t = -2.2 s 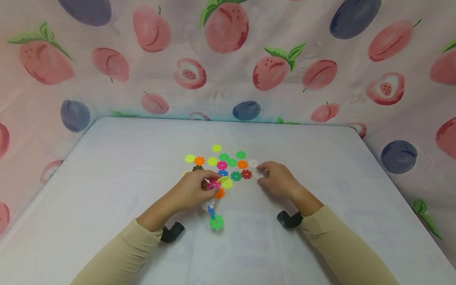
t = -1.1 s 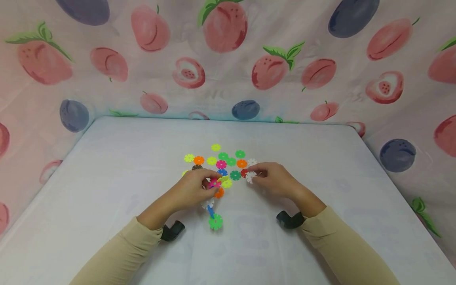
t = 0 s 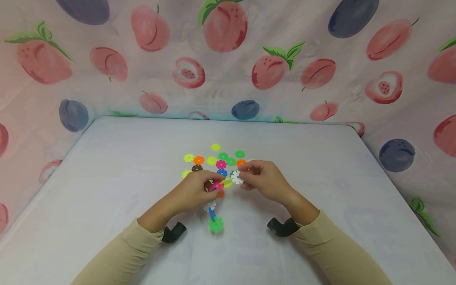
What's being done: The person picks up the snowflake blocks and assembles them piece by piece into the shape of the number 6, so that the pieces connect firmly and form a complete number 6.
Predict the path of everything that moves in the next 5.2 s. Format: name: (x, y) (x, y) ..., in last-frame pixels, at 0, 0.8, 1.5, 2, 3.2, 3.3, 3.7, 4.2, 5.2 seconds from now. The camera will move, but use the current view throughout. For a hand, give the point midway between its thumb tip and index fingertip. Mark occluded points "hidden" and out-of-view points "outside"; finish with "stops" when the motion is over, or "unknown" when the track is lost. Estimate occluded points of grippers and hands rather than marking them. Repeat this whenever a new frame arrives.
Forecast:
multicolored chain of snowflake blocks: (212, 203) (209, 203) (207, 203) (204, 205) (202, 203) (202, 203) (207, 203) (203, 202) (200, 203)
white snowflake block: (237, 177) (236, 177) (233, 178) (231, 179) (228, 176) (228, 176) (224, 177) (216, 178) (216, 180)
left hand: (225, 187) (224, 184) (223, 184) (222, 184) (220, 181) (220, 181) (222, 181) (218, 178) (217, 180)
right hand: (240, 174) (239, 174) (236, 175) (233, 176) (231, 177) (231, 177) (228, 178) (236, 180) (232, 190)

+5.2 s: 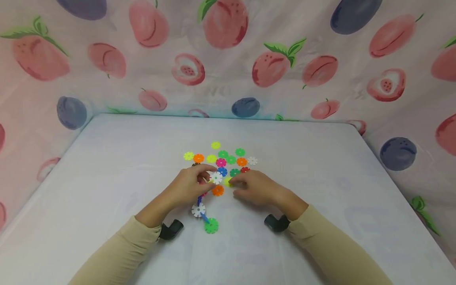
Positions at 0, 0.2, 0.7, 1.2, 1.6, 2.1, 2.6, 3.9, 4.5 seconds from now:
yellow snowflake block: (227, 181) (234, 185) (238, 187) (238, 187) (237, 178) (235, 177) (231, 178) (227, 179) (226, 180)
right hand: (232, 189) (237, 185) (235, 187) (238, 186) (235, 181) (234, 179) (233, 178) (230, 179) (228, 180)

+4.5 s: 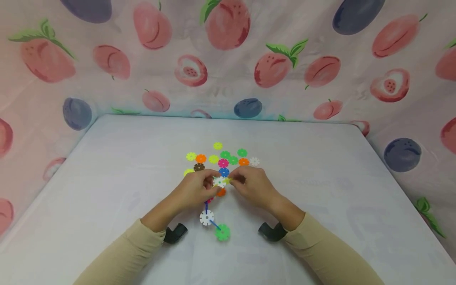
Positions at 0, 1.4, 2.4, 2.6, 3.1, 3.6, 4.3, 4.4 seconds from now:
dark green snowflake block: (236, 173) (236, 173) (240, 184) (241, 184) (236, 178) (232, 177) stops
right hand: (230, 181) (239, 179) (239, 184) (239, 185) (237, 176) (235, 175) stops

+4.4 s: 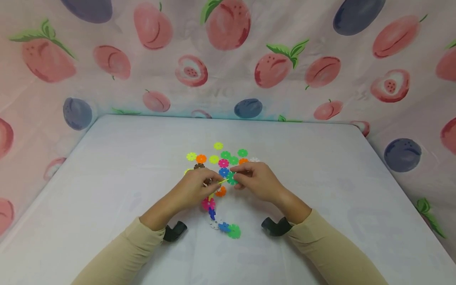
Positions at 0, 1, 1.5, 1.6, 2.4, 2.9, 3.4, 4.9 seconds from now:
multicolored chain of snowflake blocks: (208, 204) (209, 206) (207, 211) (203, 211) (201, 212) (201, 213) (202, 213) (205, 214)
yellow snowflake block: (223, 181) (222, 183) (217, 185) (216, 185) stops
dark green snowflake block: (232, 178) (230, 180) (225, 180) (223, 181) stops
red snowflake block: hidden hidden hidden hidden (248, 176) (248, 179) (250, 182) (235, 179)
right hand: (233, 174) (232, 175) (232, 176) (235, 174) (249, 177) (249, 179) (250, 182) (236, 181)

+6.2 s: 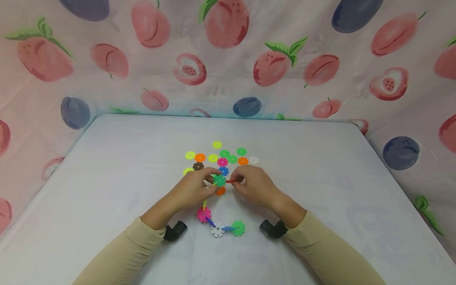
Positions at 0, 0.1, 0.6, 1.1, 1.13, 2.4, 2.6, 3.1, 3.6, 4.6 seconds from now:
multicolored chain of snowflake blocks: (204, 215) (205, 215) (205, 215) (205, 214) (205, 214) (217, 217) (217, 218) (215, 219) (215, 219) (214, 212)
dark green snowflake block: (219, 180) (220, 181) (220, 181) (220, 180) (220, 180) (221, 182) (220, 182) (218, 182) (219, 184) (210, 181)
red snowflake block: (230, 181) (230, 181) (229, 182) (230, 181) (230, 181) (229, 179) (229, 179) (227, 180) (227, 180) (216, 175)
right hand: (233, 184) (233, 184) (231, 183) (230, 181) (230, 181) (233, 179) (234, 179) (232, 179) (232, 179) (248, 166)

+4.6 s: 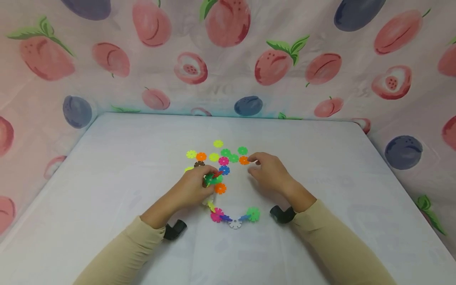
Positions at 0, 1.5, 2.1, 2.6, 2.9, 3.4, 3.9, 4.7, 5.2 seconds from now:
dark green snowflake block: (211, 180) (215, 179) (216, 179) (216, 179) (217, 180) (218, 181) (218, 178) stops
red snowflake block: (217, 174) (222, 175) (224, 176) (224, 176) (227, 178) (228, 178) (227, 176) stops
white snowflake block: (255, 161) (254, 174) (237, 173) stops
left hand: (218, 182) (219, 180) (221, 180) (221, 180) (222, 181) (223, 182) (224, 179) (213, 171) (221, 177)
right hand: (249, 165) (252, 175) (238, 171) (237, 173) (236, 173) (236, 174) (235, 174) (241, 174) (240, 174)

